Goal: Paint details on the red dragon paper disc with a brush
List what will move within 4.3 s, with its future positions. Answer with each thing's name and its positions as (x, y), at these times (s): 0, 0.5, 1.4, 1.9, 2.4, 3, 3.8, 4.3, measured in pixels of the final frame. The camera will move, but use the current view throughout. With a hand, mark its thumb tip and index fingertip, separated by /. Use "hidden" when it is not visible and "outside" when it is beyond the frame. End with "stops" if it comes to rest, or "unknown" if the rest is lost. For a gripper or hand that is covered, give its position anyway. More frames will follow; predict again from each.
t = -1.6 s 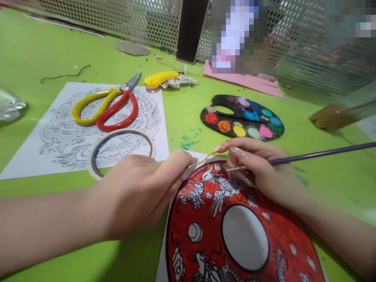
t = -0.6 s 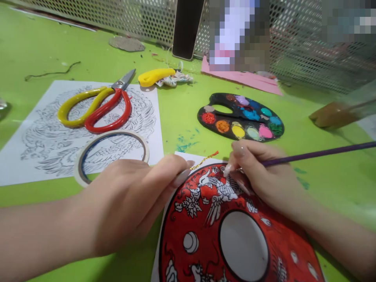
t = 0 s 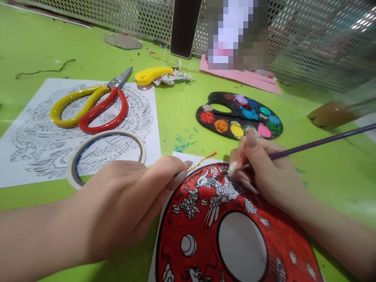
purple paintbrush: (303, 147) (305, 137) (305, 136) (304, 147) (307, 131) (315, 137) hidden hidden
gold twist tie with red tip: (201, 161) (200, 162) (201, 161) (200, 162) (200, 161) (200, 161) (192, 159) (190, 154)
left hand: (171, 181)/(178, 182) (174, 180)/(177, 183) (169, 180)/(171, 181) (173, 181)/(171, 181) (172, 178)/(171, 178) (173, 179)/(175, 178) (170, 180)/(169, 174) (161, 177)/(164, 169)
right hand: (239, 136)/(234, 175) (211, 164)/(230, 177) (226, 145)/(226, 169) (214, 158)/(222, 164) (220, 149)/(237, 155) (229, 146)/(237, 160) unknown

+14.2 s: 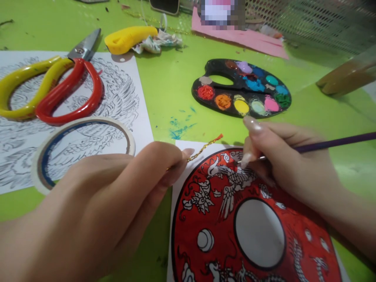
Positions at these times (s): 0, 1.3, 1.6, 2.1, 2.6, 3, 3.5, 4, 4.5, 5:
purple paintbrush: (314, 146) (327, 144) (339, 144) hidden hidden outside outside outside outside hidden
gold twist tie with red tip: hidden (200, 146) (202, 144) (200, 147) (198, 144) (197, 128) (177, 104) (154, 103) (147, 101) (167, 131)
right hand: (242, 130)/(250, 166) (246, 124)/(250, 164) (242, 127)/(248, 165) (302, 88)/(294, 140) unknown

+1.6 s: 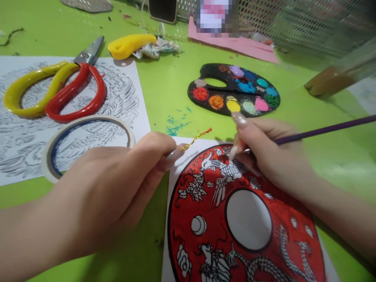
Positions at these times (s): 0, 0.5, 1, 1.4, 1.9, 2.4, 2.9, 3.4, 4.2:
purple paintbrush: (305, 135) outside outside outside (367, 100) outside outside outside outside
gold twist tie with red tip: (195, 139) (193, 141) (192, 139) (191, 125) (173, 103) (153, 101) (147, 99) (164, 125) (174, 134)
left hand: (164, 163)/(170, 154) (169, 167)/(168, 162) (170, 166)/(170, 158) (159, 153)/(163, 136) (165, 133)/(158, 116) (130, 130)/(138, 131) (119, 130)/(127, 129) (128, 146)/(145, 146) (136, 151)/(155, 158)
right hand: (230, 123)/(236, 158) (276, 89)/(273, 133) (347, 44)/(270, 117) (375, 22)/(279, 109) (282, 82)/(262, 112) (306, 98)/(289, 120) (316, 92)/(297, 118) (315, 98)/(286, 131) outside

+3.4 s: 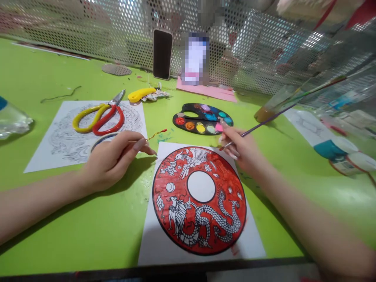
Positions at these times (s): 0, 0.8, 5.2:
purple paintbrush: (256, 128) (299, 117) (321, 141)
gold twist tie with red tip: (155, 136) (160, 140) (160, 127)
left hand: (138, 144)/(146, 145) (141, 146)/(150, 151) (146, 140)/(146, 133)
right hand: (221, 124)/(221, 140) (274, 106)/(277, 113) (304, 121)/(293, 122)

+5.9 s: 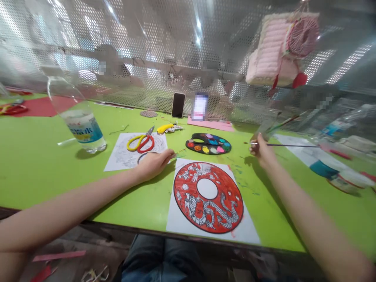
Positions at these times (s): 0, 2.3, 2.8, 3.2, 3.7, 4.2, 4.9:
purple paintbrush: (281, 145) (185, 125) (182, 120) (184, 120) (186, 121) (177, 123) (174, 123)
left hand: (172, 161)/(169, 156) (174, 133)/(171, 132) (173, 129)/(172, 130) (172, 128)/(171, 130) unknown
right hand: (255, 134)/(250, 137) (175, 119)/(176, 121) (172, 121)/(173, 123) unknown

